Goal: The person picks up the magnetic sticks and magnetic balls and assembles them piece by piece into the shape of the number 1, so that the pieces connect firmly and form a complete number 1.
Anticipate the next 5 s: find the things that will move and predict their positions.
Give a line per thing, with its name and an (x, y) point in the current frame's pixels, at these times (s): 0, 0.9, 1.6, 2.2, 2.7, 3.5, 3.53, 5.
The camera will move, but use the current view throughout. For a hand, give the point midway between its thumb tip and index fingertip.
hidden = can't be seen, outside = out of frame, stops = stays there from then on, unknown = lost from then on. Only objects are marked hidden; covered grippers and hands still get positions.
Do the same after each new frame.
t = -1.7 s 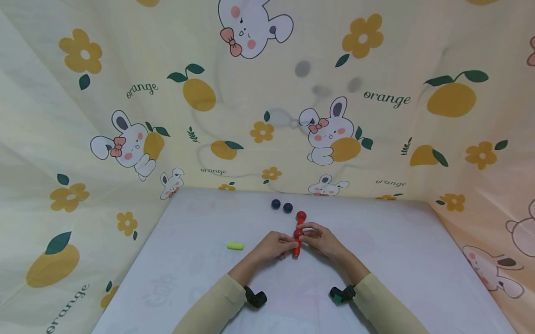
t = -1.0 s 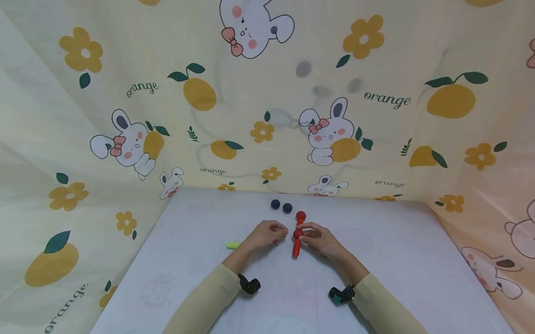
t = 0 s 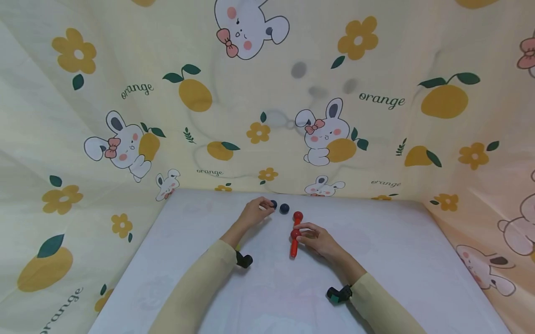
dark blue magnetic ball: (273, 205) (273, 205) (272, 205) (270, 206) (269, 208) (272, 216) (272, 217) (279, 243)
left hand: (278, 208) (278, 205) (278, 205) (276, 206) (275, 208) (278, 216) (278, 216) (285, 242)

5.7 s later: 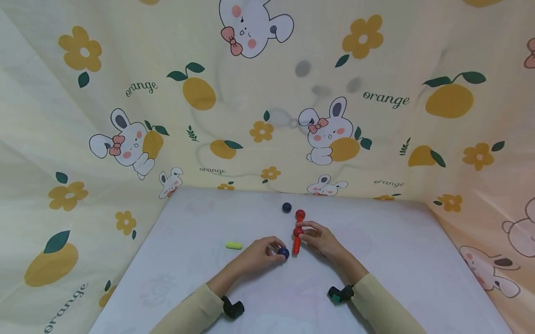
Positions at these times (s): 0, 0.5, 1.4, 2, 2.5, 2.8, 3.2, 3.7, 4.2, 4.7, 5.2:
dark blue magnetic ball: (283, 253) (288, 258) (292, 260) stops
left hand: (291, 254) (295, 257) (297, 260) (298, 259) (297, 259) (297, 260) (297, 259) (297, 259) (293, 258) (281, 255) (266, 249)

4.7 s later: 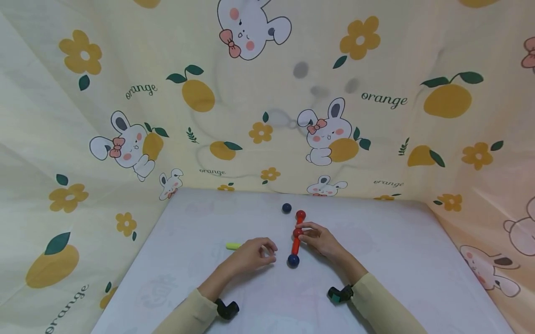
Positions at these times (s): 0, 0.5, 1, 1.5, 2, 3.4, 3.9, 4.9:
yellow-green magnetic stick: (234, 247) (234, 247) (234, 247) (234, 247) (235, 246) (254, 253) (263, 259) (279, 268)
left hand: (281, 256) (265, 250) (251, 246) (243, 247) (242, 247) (259, 256) (269, 261) (285, 271)

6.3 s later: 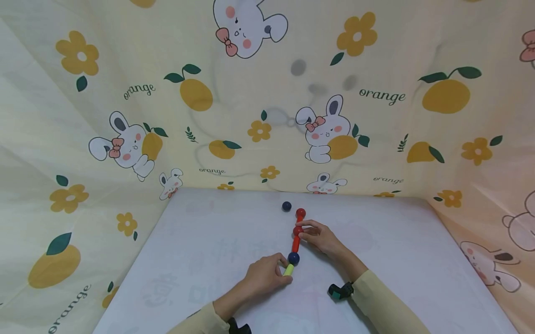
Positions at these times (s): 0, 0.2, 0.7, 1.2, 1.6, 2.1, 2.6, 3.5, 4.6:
left hand: (295, 274) (295, 274) (297, 273) (297, 273) (296, 271) (296, 272) (296, 272) (286, 249) (286, 217)

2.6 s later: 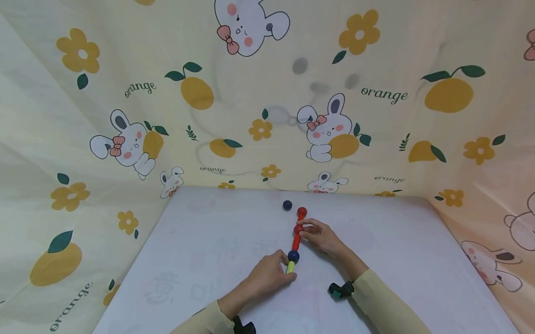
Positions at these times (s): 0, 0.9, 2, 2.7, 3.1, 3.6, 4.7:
left hand: (297, 271) (287, 248) (286, 216) (289, 208) (294, 206) (293, 206) (287, 207)

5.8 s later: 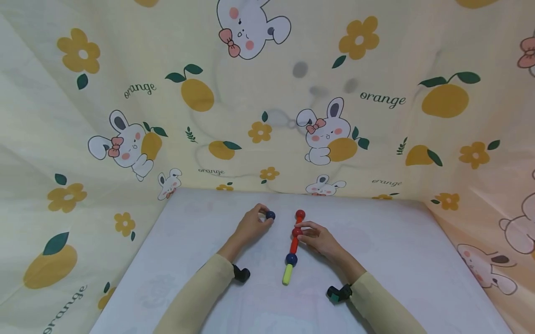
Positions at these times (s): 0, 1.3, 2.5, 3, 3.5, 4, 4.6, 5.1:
dark blue magnetic ball: (270, 216) (272, 231) (264, 240) (263, 248) (262, 256) (263, 265) (269, 276) (271, 281)
left hand: (276, 216) (278, 231) (270, 239) (269, 249) (268, 257) (269, 265) (275, 277) (277, 281)
right hand: (301, 231) (301, 231) (300, 232) (302, 231) (301, 242) (297, 253) (294, 262) (291, 267)

